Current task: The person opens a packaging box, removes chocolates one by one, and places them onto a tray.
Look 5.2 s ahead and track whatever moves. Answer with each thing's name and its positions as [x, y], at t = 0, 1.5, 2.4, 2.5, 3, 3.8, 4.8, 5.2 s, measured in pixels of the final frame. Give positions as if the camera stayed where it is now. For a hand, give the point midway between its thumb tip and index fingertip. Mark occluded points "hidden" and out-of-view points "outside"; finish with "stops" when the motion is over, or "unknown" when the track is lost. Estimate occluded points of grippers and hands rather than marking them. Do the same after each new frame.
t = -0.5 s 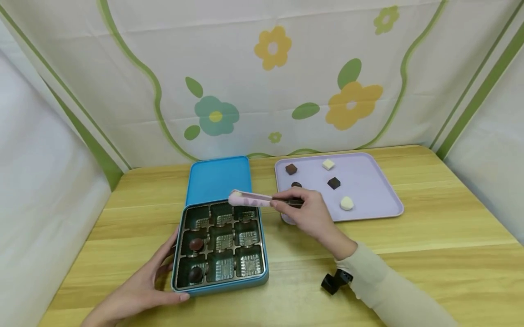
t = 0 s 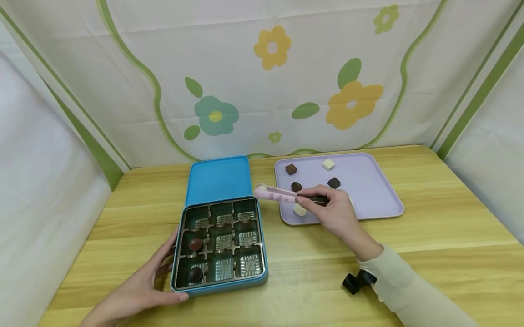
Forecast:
pink-tipped tongs: [292, 196] [379, 171] [385, 174] stops
small round white chocolate: [261, 187] hidden [357, 165] stops
right hand: [298, 199] [386, 172] [390, 175] [391, 175] [391, 175] [394, 174] stops

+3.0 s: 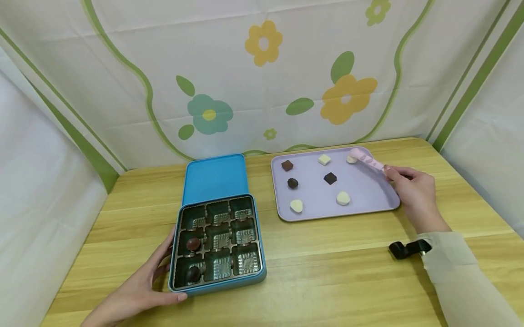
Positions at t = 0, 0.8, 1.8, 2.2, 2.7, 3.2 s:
pink-tipped tongs: [382, 167] [385, 168] [382, 166] [382, 166] [383, 163] [210, 231]
right hand: [386, 169] [389, 168] [390, 166] [390, 166] [389, 163] [348, 169]

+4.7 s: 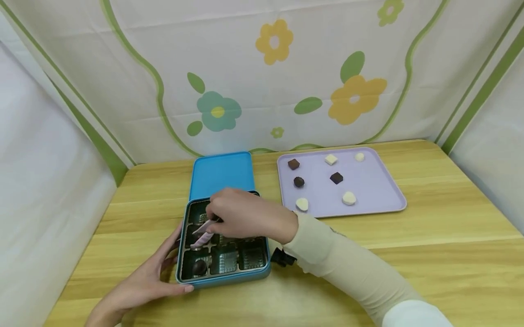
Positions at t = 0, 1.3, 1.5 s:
pink-tipped tongs: [232, 223] [237, 220] [250, 212]
round reddish-brown chocolate: hidden [207, 225] [218, 215]
right hand: [208, 231] [240, 219] [255, 212]

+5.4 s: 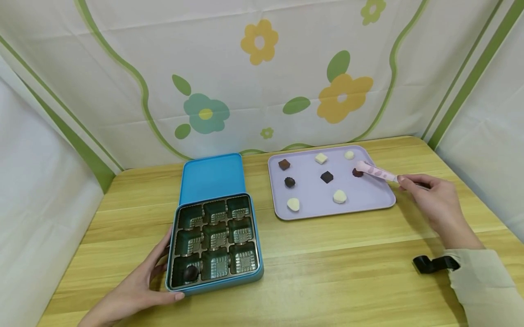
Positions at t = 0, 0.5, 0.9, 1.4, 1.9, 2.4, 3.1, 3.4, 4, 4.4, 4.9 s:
pink-tipped tongs: [393, 178] [397, 176] [385, 171] [303, 202] [231, 244] [206, 256] [203, 255] [216, 248] [227, 237] [252, 216] [309, 193]
rounded dark chocolate: [191, 272] [191, 272] [191, 272] [191, 272] [191, 272] [191, 272] [187, 268] [187, 260] [194, 244] [218, 218] [277, 187]
right hand: [402, 179] [405, 177] [394, 174] [309, 204] [235, 243] [203, 261] [201, 257] [217, 248] [234, 235] [260, 215] [317, 195]

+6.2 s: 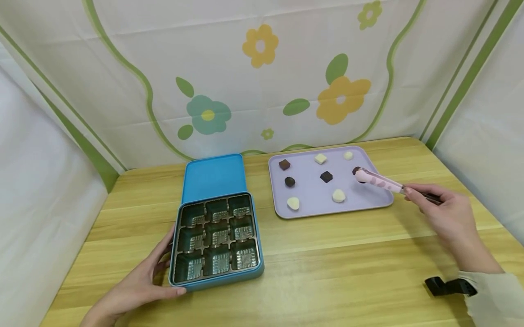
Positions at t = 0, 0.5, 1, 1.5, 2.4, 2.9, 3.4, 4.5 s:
pink-tipped tongs: [400, 188] [401, 195] [406, 194] [400, 192] [411, 192] [386, 194] [360, 216] [357, 229]
rounded dark chocolate: [347, 182] [363, 190] stops
right hand: [408, 190] [407, 196] [412, 195] [408, 194] [418, 193] [395, 194] [367, 215] [362, 233]

